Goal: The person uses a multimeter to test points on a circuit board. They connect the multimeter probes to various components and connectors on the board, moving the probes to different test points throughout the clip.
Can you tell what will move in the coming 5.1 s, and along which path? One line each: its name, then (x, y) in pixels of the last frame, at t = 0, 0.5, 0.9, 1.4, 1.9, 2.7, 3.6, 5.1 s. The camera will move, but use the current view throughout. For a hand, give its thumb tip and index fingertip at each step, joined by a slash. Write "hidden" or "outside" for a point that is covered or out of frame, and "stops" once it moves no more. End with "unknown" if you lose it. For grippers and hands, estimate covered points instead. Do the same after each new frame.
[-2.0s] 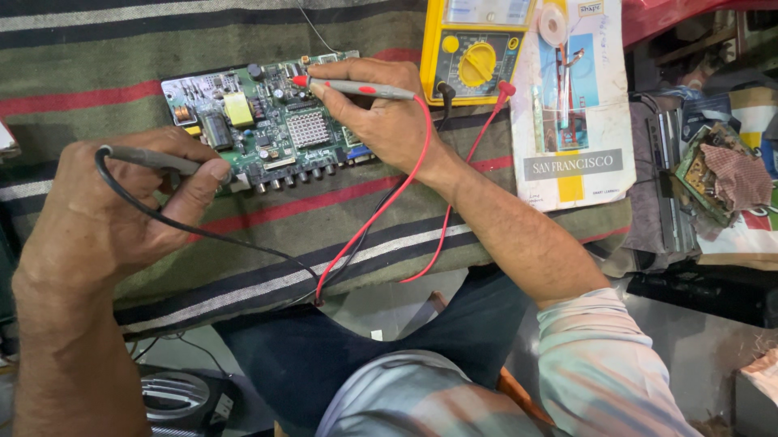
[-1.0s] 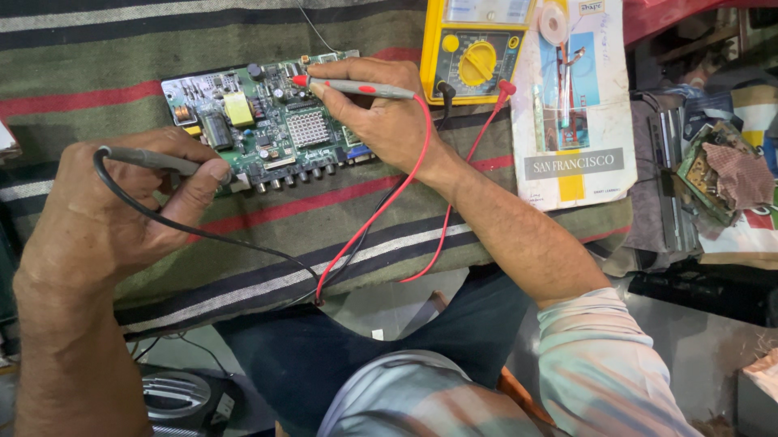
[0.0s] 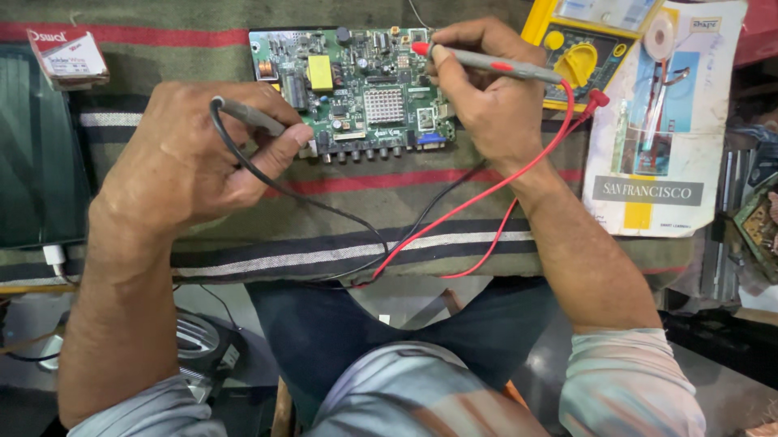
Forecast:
red-tipped grey multimeter probe: (489, 64) (470, 69) (461, 71) (460, 70) (453, 72) (483, 51) (496, 84) (462, 100)
right hand: (439, 51)/(438, 42) (422, 61)/(418, 52) (415, 64)/(411, 51) (412, 65)/(409, 52) (409, 68)/(407, 50) (441, 40)/(442, 17) (440, 76)/(444, 78) (411, 95)/(409, 82)

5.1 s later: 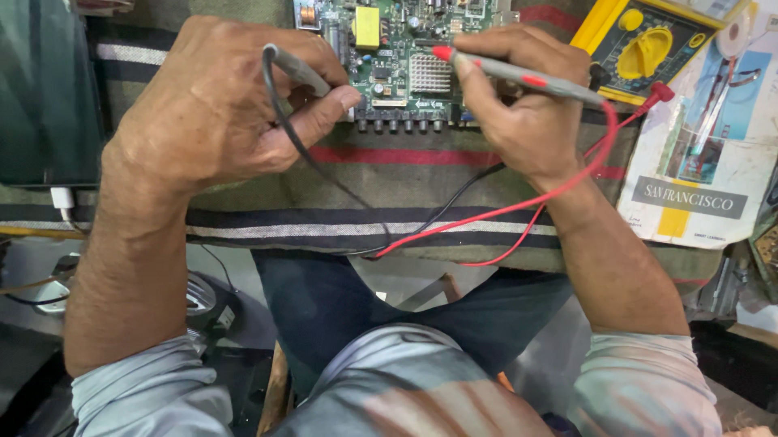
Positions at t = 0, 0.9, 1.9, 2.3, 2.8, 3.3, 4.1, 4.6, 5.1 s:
red-tipped grey multimeter probe: (517, 75) (488, 123) (485, 126) (483, 126) (481, 124) (482, 122) (479, 126) (503, 100) (498, 79)
right hand: (461, 63)/(461, 48) (432, 113)/(434, 103) (431, 113)/(431, 103) (428, 114)/(430, 104) (426, 116)/(428, 104) (427, 113)/(427, 98) (425, 114)/(425, 104) (452, 85)/(452, 69) (456, 63)/(454, 45)

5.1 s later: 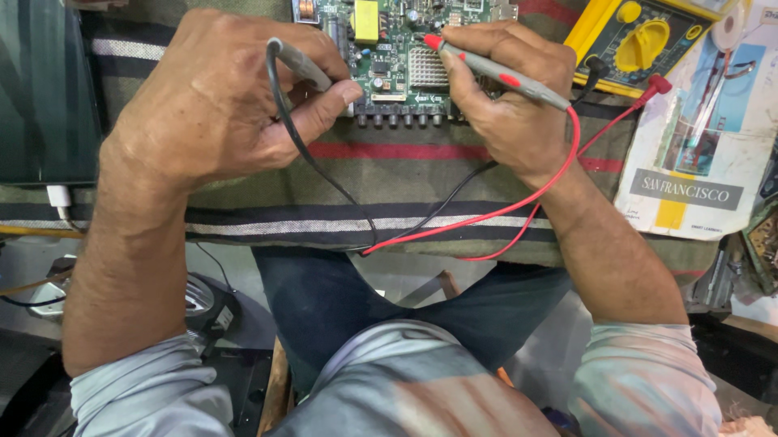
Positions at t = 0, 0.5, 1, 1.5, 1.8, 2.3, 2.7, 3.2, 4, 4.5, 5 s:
red-tipped grey multimeter probe: (496, 73) (489, 74) (482, 77) (559, 96) (557, 101) (552, 96) (551, 86) (550, 76) (551, 60) (546, 60) (542, 60)
grey multimeter probe with black lead: (305, 68) (299, 73) (282, 78) (285, 89) (281, 91) (278, 94) (280, 96) (282, 94) (287, 96) stops
left hand: (351, 99)/(334, 82) (345, 99)/(332, 81) (338, 103)/(324, 90) (340, 110)/(330, 98) (340, 111)/(330, 104) (342, 111)/(333, 102) stops
right hand: (454, 58)/(452, 39) (444, 60)/(445, 38) (439, 60)/(442, 38) (512, 72)/(515, 57) (509, 75)/(519, 64) (508, 73)/(513, 55) (510, 63)/(511, 48) (504, 51)/(506, 51) (500, 46)/(501, 48) (497, 48)/(497, 43) (493, 47)/(495, 46)

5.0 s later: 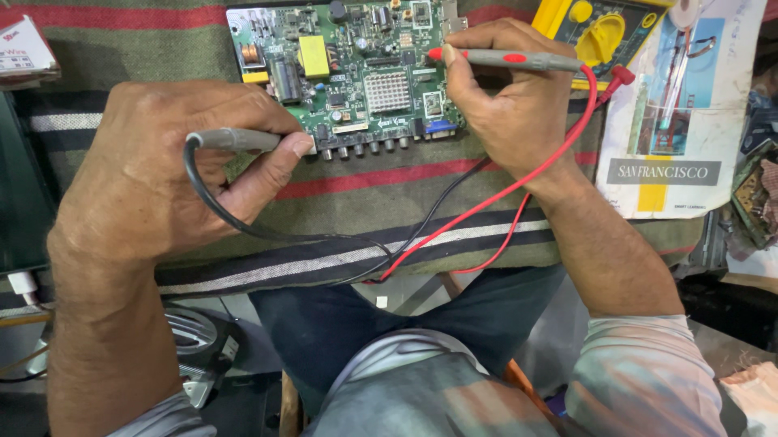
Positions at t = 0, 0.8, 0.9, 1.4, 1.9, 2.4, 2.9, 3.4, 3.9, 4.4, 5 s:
red-tipped grey multimeter probe: (503, 58) (514, 50) (514, 50) (510, 50) (506, 52) (503, 54) (513, 46) (513, 43) (621, 116) (604, 84) (656, 100)
grey multimeter probe with black lead: (246, 140) (245, 140) (245, 140) (245, 140) (240, 142) (240, 142) (244, 143) (249, 142) (232, 147) (226, 142) (242, 140)
right hand: (452, 51)/(453, 50) (459, 40)/(460, 41) (458, 40)/(459, 39) (459, 43)/(456, 39) (454, 43)/(456, 39) (453, 46)/(454, 38) (456, 40)/(454, 43) (455, 37)/(456, 40) (586, 52)/(591, 19) (596, 60)/(606, 43) (598, 38)/(580, 28)

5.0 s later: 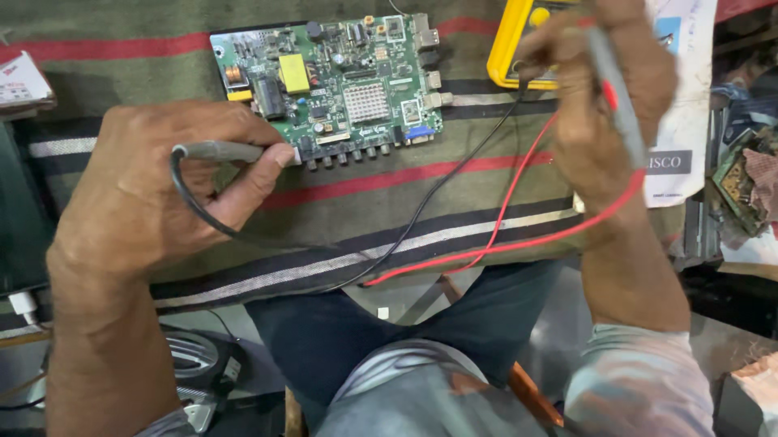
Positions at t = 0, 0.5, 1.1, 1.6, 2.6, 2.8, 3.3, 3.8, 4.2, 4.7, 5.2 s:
red-tipped grey multimeter probe: (611, 91) (493, 38) (481, 35) (477, 37) (462, 44) (460, 44) (465, 43) (478, 37) stops
right hand: (552, 39)/(537, 32) (435, 41)/(434, 32) (423, 41)/(422, 47) (420, 44)/(416, 51) (413, 51)/(412, 56) (412, 50)/(410, 57) (413, 50)/(412, 55) (421, 43)/(422, 54) (425, 44)/(426, 54) unknown

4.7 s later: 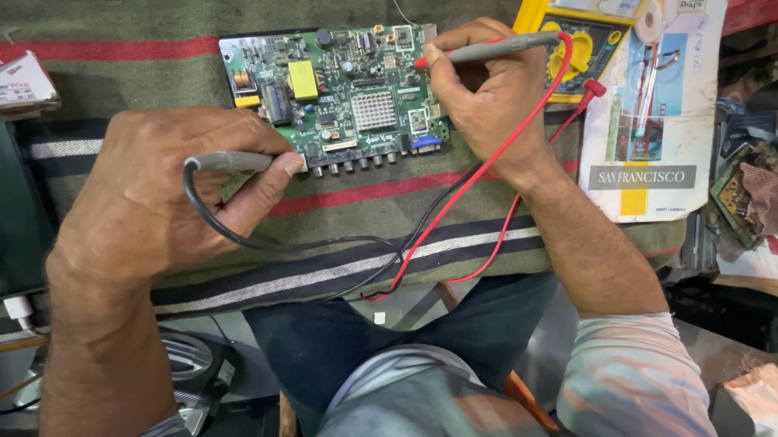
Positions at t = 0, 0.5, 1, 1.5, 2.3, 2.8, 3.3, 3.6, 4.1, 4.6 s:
red-tipped grey multimeter probe: (488, 50) (487, 50) (487, 50) (485, 53) (484, 52) (491, 51) (486, 56) (486, 57) (483, 57) (505, 71)

